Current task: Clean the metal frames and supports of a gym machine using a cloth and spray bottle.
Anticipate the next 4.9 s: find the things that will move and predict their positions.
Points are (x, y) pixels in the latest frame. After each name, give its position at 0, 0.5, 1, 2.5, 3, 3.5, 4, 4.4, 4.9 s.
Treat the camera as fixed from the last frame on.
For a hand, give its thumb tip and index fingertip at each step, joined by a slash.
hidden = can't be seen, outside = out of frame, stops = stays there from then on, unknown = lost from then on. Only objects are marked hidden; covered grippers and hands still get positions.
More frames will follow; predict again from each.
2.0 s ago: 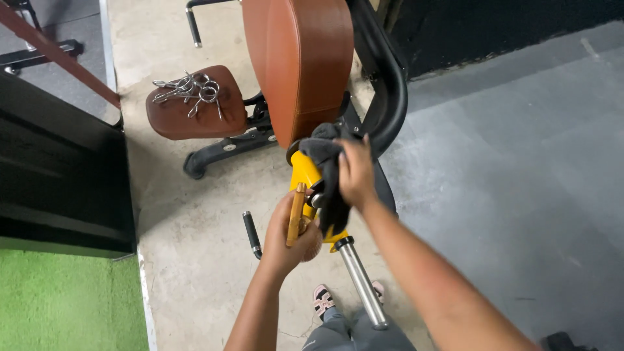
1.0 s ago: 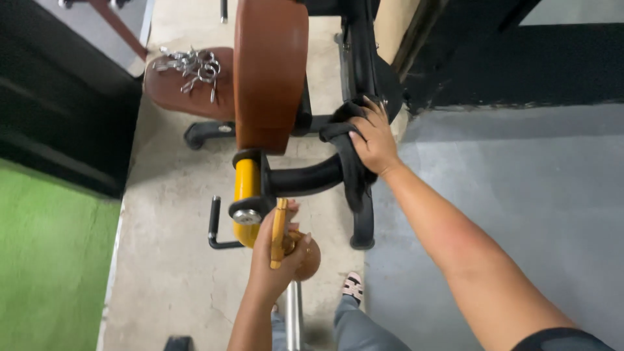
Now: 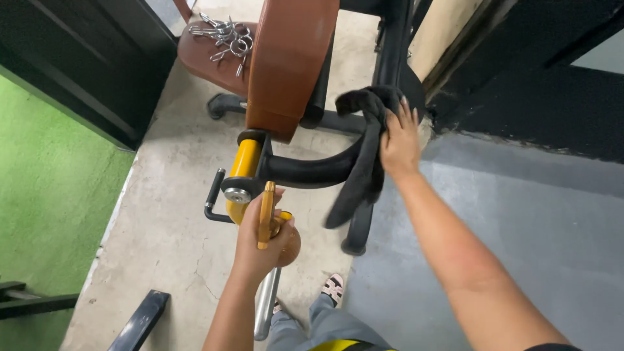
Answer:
gold spray bottle: (277, 231) (277, 217) (283, 219) (277, 242) (231, 265) (218, 285) (239, 274) (299, 261) (381, 205)
dark gray cloth: (367, 146) (344, 171) (332, 124) (371, 196) (298, 205) (372, 133) (277, 209) (391, 232) (482, 178)
left hand: (293, 225)/(280, 192) (292, 212)/(284, 181) (296, 215)/(285, 182) (291, 241)/(288, 203) (250, 270)/(251, 231) (237, 286)/(237, 242) (256, 274)/(256, 238) (315, 252)/(301, 219) (393, 181)/(370, 161)
right hand: (386, 130)/(385, 109) (362, 169)/(361, 151) (329, 75)/(332, 60) (401, 146)/(381, 140) (323, 177)/(305, 175) (353, 130)/(379, 126) (287, 231)/(284, 209) (408, 224)/(413, 201) (482, 164)/(486, 149)

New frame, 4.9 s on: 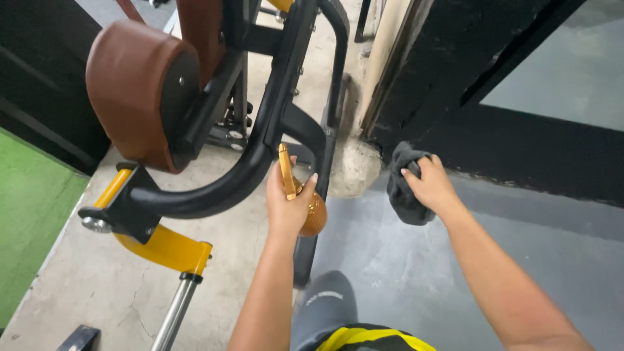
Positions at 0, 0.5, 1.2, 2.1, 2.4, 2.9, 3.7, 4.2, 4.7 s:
gold spray bottle: (303, 200) (316, 179) (339, 144) (343, 117) (338, 110) (334, 117) (330, 137) (331, 140) (334, 136)
dark gray cloth: (407, 183) (391, 138) (387, 109) (315, 64) (333, 32) (310, 86) (303, 63) (314, 66) (309, 51)
left hand: (315, 177)/(292, 157) (320, 157)/(302, 138) (338, 113)/(314, 105) (336, 104)/(312, 91) (330, 97)/(305, 87) (323, 105)/(296, 94) (318, 123)/(292, 112) (320, 126)/(298, 114) (325, 123)/(302, 110)
right hand: (405, 170)/(409, 157) (401, 131)/(406, 117) (389, 73)/(392, 74) (319, 106)/(300, 95) (326, 12)/(321, 0) (309, 105)/(294, 99) (268, 81)/(257, 46) (299, 76)/(282, 71) (284, 69)/(275, 54)

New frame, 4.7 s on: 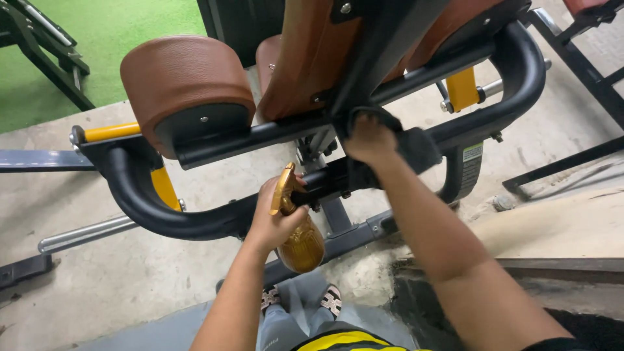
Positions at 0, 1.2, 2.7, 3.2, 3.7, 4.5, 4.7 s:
gold spray bottle: (296, 226) (295, 230) (372, 187) (378, 190) (377, 190) (378, 190) (377, 197)
dark gray cloth: (390, 148) (338, 149) (415, 148) (480, 135) (496, 140) (494, 88) (478, 77)
left hand: (305, 209)/(298, 181) (303, 212)/(291, 173) (383, 175)/(389, 148) (389, 182)/(401, 146) (389, 180)/(399, 143) (390, 176)/(395, 151) (391, 182)/(397, 149)
right hand: (354, 138)/(364, 121) (333, 141)/(302, 137) (427, 153)/(444, 130) (467, 142)/(490, 131) (521, 134)/(539, 141) (496, 77)/(528, 67) (449, 80)/(484, 66)

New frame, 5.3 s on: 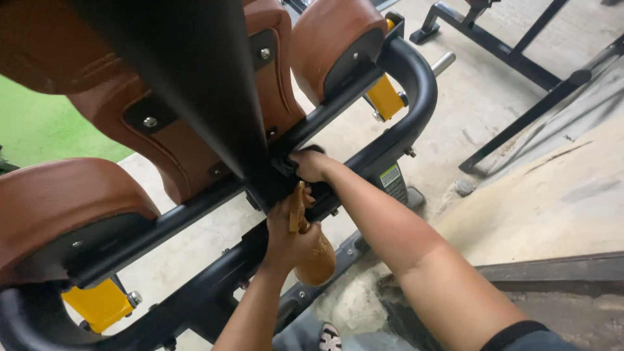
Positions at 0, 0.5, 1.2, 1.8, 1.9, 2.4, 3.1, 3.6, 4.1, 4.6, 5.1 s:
gold spray bottle: (310, 241) (314, 242) (318, 227) (354, 218) (354, 218) (339, 220) (363, 200) (360, 216) (378, 246) (376, 241) (352, 265)
dark gray cloth: (291, 162) (369, 73) (353, 121) (418, 104) (418, 96) (400, 81) (426, 125) (397, 149) (423, 231) (434, 226) (391, 163)
left hand: (316, 224)/(308, 192) (320, 223)/(310, 188) (324, 212)/(313, 178) (360, 203)/(356, 178) (358, 203)/(353, 178) (344, 212)/(342, 186) (368, 186)/(361, 161) (371, 207)/(371, 175) (391, 233)/(400, 209) (396, 224)/(394, 213) (363, 255)/(359, 225)
right hand: (302, 169)/(289, 159) (373, 76)/(383, 59) (355, 102)/(358, 93) (407, 115)/(414, 93) (407, 106)/(403, 84) (393, 95)/(376, 80) (419, 105)/(417, 111) (372, 175)/(388, 151) (435, 228)/(419, 223) (450, 224)/(440, 214) (368, 183)/(393, 162)

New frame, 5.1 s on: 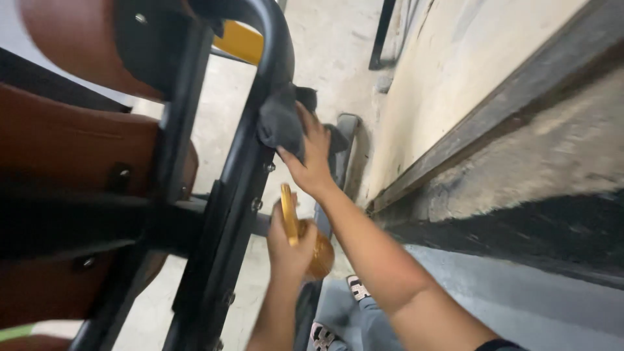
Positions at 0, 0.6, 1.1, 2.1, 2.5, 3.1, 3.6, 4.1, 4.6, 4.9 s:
gold spray bottle: (306, 238) (307, 245) (306, 242) (302, 238) (298, 226) (302, 225) (302, 224) (302, 232) (301, 234) (300, 239)
dark gray cloth: (293, 122) (304, 131) (340, 162) (332, 178) (333, 145) (339, 187) (340, 171) (323, 178) (326, 153) (313, 186)
left hand: (311, 223)/(293, 198) (311, 235)/(294, 210) (308, 231)/(290, 206) (306, 226)/(289, 206) (301, 217)/(288, 199) (307, 216)/(291, 202) (306, 214)/(289, 201) (305, 223)/(287, 208) stops
right hand: (282, 152)/(294, 119) (298, 155)/(304, 128) (319, 190)/(323, 171) (339, 166)/(326, 169) (333, 145)/(324, 140) (337, 182)/(334, 182) (340, 167)/(334, 164) (320, 198)/(321, 179) (316, 189)/(310, 179) (317, 203)/(305, 196)

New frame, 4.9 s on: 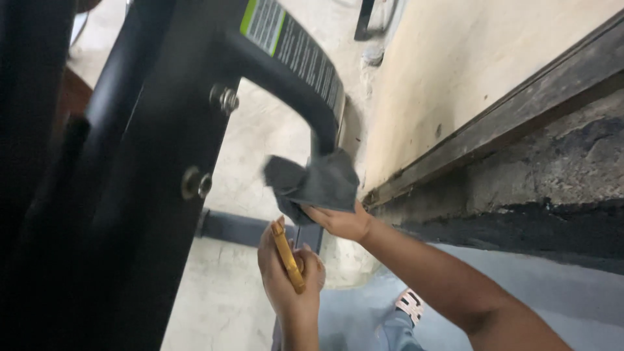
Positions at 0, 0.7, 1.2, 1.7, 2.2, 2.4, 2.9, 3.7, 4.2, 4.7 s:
gold spray bottle: (296, 262) (281, 248) (283, 243) (279, 241) (279, 234) (282, 232) (283, 228) (312, 225) (304, 229) (277, 231)
dark gray cloth: (314, 183) (298, 157) (303, 141) (302, 168) (293, 174) (295, 179) (338, 174) (346, 199) (333, 170) (277, 183)
left hand: (303, 249)/(277, 221) (290, 243)/(261, 222) (289, 236)/(268, 220) (284, 237)/(267, 219) (284, 229)/(271, 211) (287, 226)/(273, 209) (288, 223)/(275, 204) (320, 215)/(312, 208) (310, 222)/(294, 205) (280, 221)/(263, 205)
right hand: (317, 207)/(302, 198) (295, 186)/(295, 184) (282, 179)/(283, 172) (282, 182)/(284, 171) (285, 188)/(283, 179) (291, 199)/(284, 184) (334, 161)/(338, 158) (356, 200)/(351, 197) (328, 179)/(336, 170) (282, 193)/(284, 184)

